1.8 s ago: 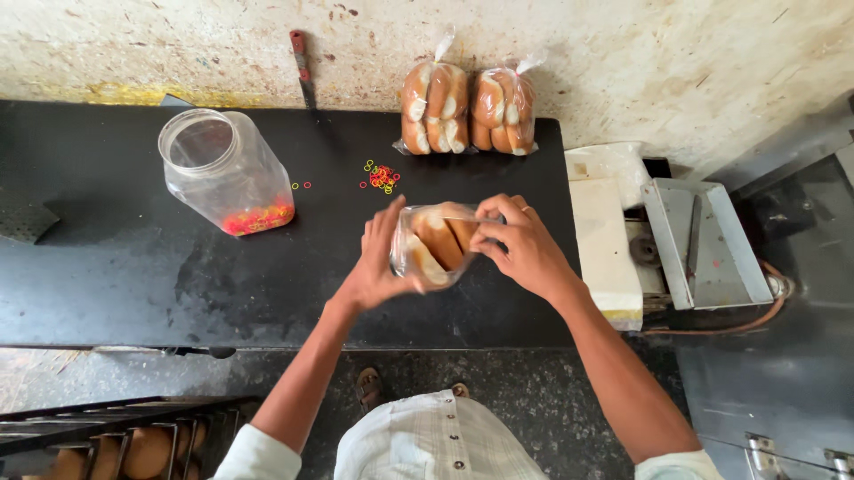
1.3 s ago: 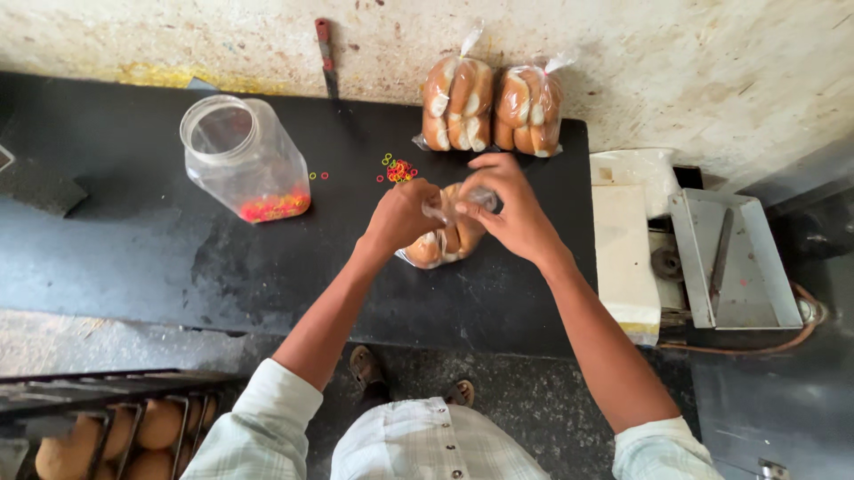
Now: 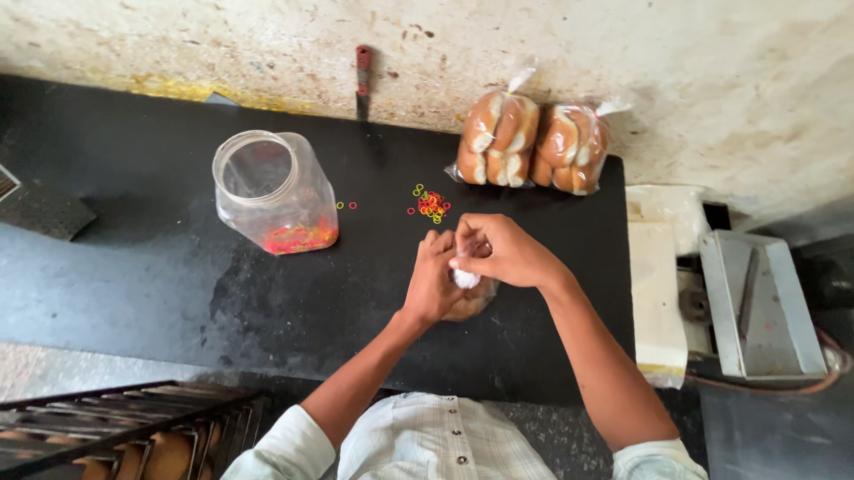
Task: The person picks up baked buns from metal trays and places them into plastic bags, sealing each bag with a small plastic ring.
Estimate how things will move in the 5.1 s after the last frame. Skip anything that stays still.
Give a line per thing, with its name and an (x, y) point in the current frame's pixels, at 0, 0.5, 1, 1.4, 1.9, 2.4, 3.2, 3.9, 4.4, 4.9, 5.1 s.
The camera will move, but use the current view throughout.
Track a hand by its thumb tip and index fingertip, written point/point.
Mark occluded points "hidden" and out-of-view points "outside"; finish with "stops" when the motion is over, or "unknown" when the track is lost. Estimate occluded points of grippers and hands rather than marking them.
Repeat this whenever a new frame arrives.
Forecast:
clear bag filled with buns: (466, 287) (397, 314) (391, 310) (417, 296) (437, 304) (430, 315) (409, 310) (406, 316) (391, 317) (403, 314) (409, 308)
small red plastic ring: hidden hidden hidden (436, 242) (452, 254) hidden hidden hidden hidden hidden hidden
left hand: (476, 282)/(476, 255) (393, 305)/(397, 283) (389, 285)/(384, 270) (409, 278)/(426, 239) (434, 283)/(438, 250) (434, 273)/(437, 254) (375, 266)/(375, 254) (394, 303)/(390, 288) (362, 293)/(348, 277) (384, 292)/(379, 285) (403, 313)/(388, 299)
right hand: (454, 261)/(468, 249) (415, 227)/(419, 222) (415, 218)/(420, 216) (442, 243)/(452, 236) (458, 257)/(472, 259) (476, 290)/(452, 255) (416, 303)/(414, 296) (425, 341)/(402, 290) (393, 339)/(390, 300) (410, 350)/(395, 316) (391, 352)/(388, 287)

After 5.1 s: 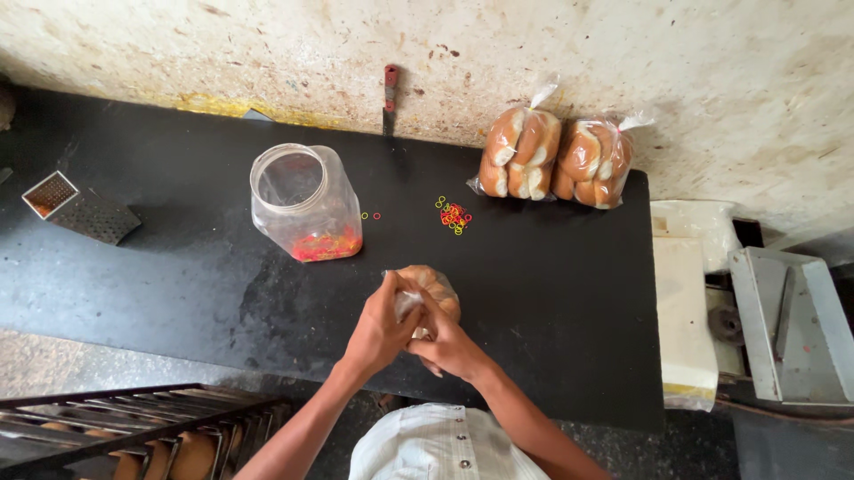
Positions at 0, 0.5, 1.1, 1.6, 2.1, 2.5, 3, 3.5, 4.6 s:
clear bag filled with buns: (426, 301) (414, 303) (422, 300) (414, 306) (414, 284) (405, 161) (430, 132) (424, 140) (424, 140)
left hand: (419, 307)/(406, 292) (408, 326)/(412, 295) (397, 296)/(392, 289) (382, 285)/(371, 265) (410, 268)/(411, 240) (390, 99)/(395, 85) (428, 78)/(421, 59) (477, 249)/(469, 230) outside/(573, 479)
right hand: (407, 345)/(407, 282) (407, 332)/(423, 264) (413, 342)/(416, 276) (405, 332)/(413, 286) (443, 336)/(468, 276) (490, 351)/(505, 314) (494, 353)/(506, 329) (606, 352)/(609, 342) (648, 387)/(651, 387)

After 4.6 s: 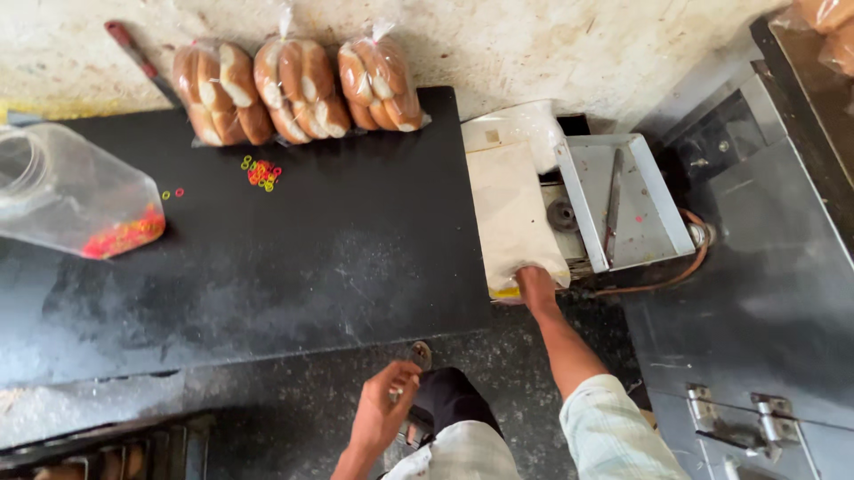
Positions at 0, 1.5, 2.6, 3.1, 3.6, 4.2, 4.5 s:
clear plastic bag: hidden (678, 258) outside outside outside outside outside
left hand: (415, 379)/(417, 372) (503, 256)/(489, 271) outside outside outside outside outside
right hand: (517, 278)/(520, 277) (724, 261)/(722, 234) outside outside outside outside outside

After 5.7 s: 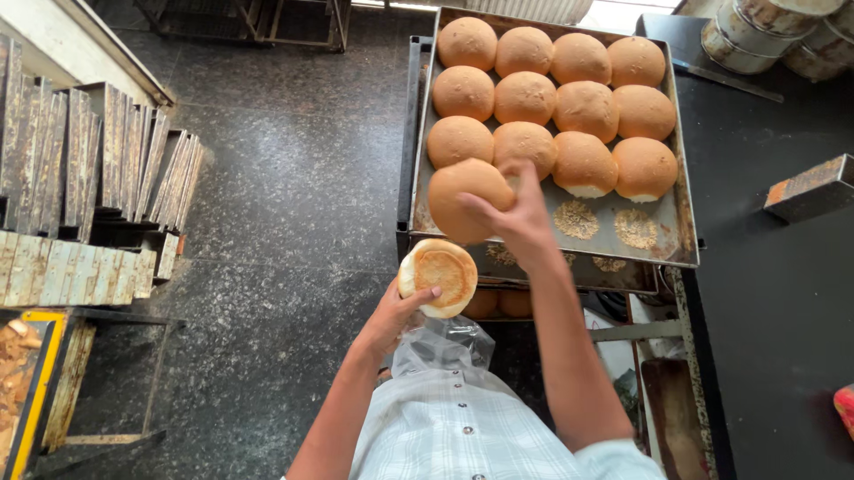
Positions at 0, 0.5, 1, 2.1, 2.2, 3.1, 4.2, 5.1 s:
clear plastic bag: (444, 349) (479, 354) (497, 363) (535, 351) (531, 349) (505, 402) (559, 402) (599, 419)
round baked bun: (438, 277) (432, 282) (446, 290) (483, 269) (481, 268) (561, 372) (543, 442) (621, 466)
round baked bun: (470, 200) (470, 275) (486, 286) (508, 257) (508, 257) (593, 384) (557, 468) outside
round baked bun: (645, 168) (645, 168) (637, 162) (568, 261) (570, 264) (625, 420) outside outside
left hand: (439, 290)/(435, 274) (446, 301)/(454, 277) (456, 300)/(477, 301) (506, 284)/(515, 266) (509, 281)/(515, 266) (480, 383)/(519, 327) (534, 460)/(546, 463) outside
right hand: (463, 201)/(495, 175) (486, 265)/(504, 254) (632, 166)/(668, 141) (537, 322)/(585, 228) (539, 305)/(601, 222) (648, 464)/(588, 339) outside outside

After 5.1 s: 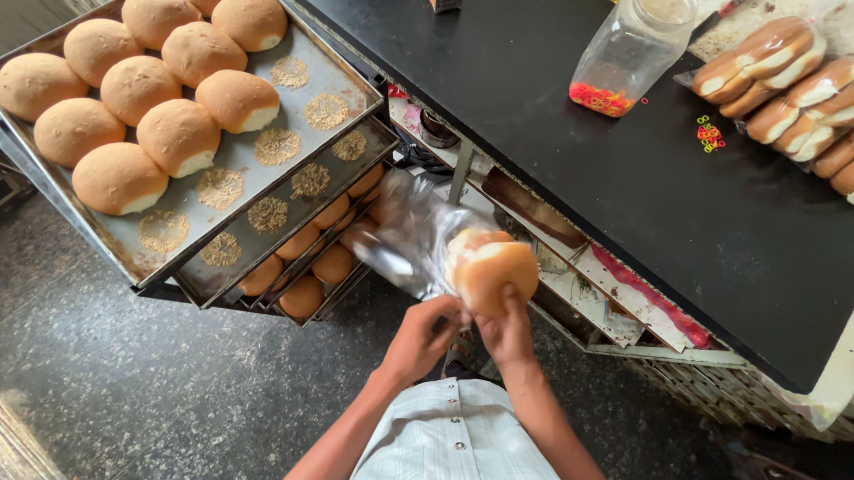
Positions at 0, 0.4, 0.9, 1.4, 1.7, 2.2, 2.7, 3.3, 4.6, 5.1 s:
clear plastic bag: (414, 237) (420, 264) (440, 225) (529, 218) (626, 169) (688, 132) (730, 131) (786, 135) (776, 199) (779, 183)
round baked bun: (463, 249) (423, 302) hidden hidden hidden (665, 174) (730, 147) (782, 147) (738, 178) (742, 170)
round baked bun: (478, 253) (446, 311) (464, 263) (526, 242) (636, 190) (676, 185) (731, 160) (780, 163) (762, 191) (765, 179)
round baked bun: (496, 277) (453, 345) (477, 290) (541, 271) (639, 227) (689, 212) (732, 172) (772, 184) (777, 208) (782, 196)
left hand: (464, 326)/(469, 309) (451, 243)/(457, 236) (470, 292)/(446, 267) (526, 260)/(507, 248) (631, 190)/(616, 185) (681, 168)/(708, 147) (725, 144)/(717, 146) (795, 137)/(807, 128) (784, 170)/(779, 176) (783, 128)/(782, 140)
right hand: (523, 279)/(491, 255) (454, 362)/(464, 282) (487, 295)/(495, 250) (553, 278)/(549, 250) (656, 236)/(641, 214) (713, 216)/(682, 192) (728, 187)/(737, 187) (758, 179)/(776, 180) (741, 187)/(757, 179) (742, 166)/(772, 163)

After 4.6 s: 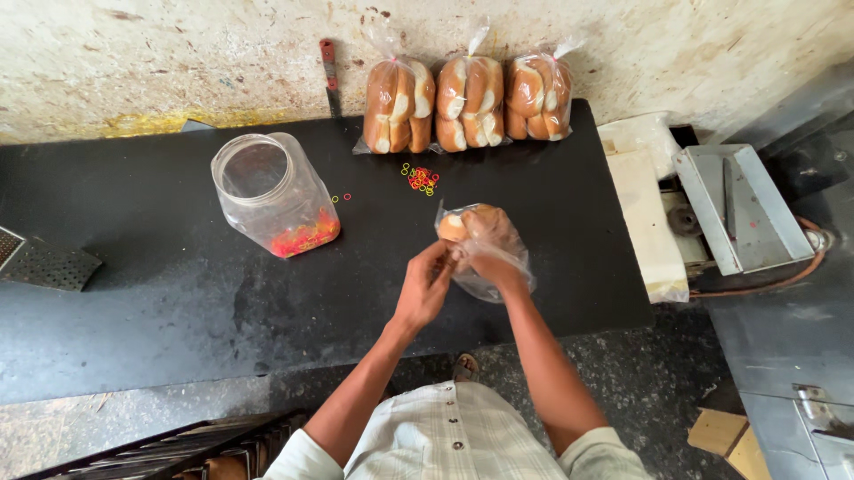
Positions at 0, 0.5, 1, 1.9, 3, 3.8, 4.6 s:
clear plastic bag: (483, 248) (471, 241) (476, 255) (465, 269) (472, 255) (478, 261) (424, 353)
round baked bun: (452, 227) (446, 226) (449, 233) (446, 233) (432, 244) (442, 242) (362, 346)
round baked bun: (476, 223) (467, 220) (472, 226) (465, 226) (457, 230) (463, 240) (380, 343)
round baked bun: (498, 228) (489, 226) (493, 232) hidden (478, 230) (484, 239) (399, 343)
left hand: (456, 256)/(460, 255) (424, 224)/(434, 229) (495, 310)/(498, 298) (451, 354)/(451, 336) (488, 317)/(470, 295) (458, 279)/(435, 266) (303, 447)/(259, 425)
right hand: (459, 236)/(467, 212) (442, 228)/(462, 198) (445, 255)/(467, 213) (464, 226)/(475, 219) (430, 244)/(452, 219) (488, 283)/(508, 221) (345, 408)/(347, 402)

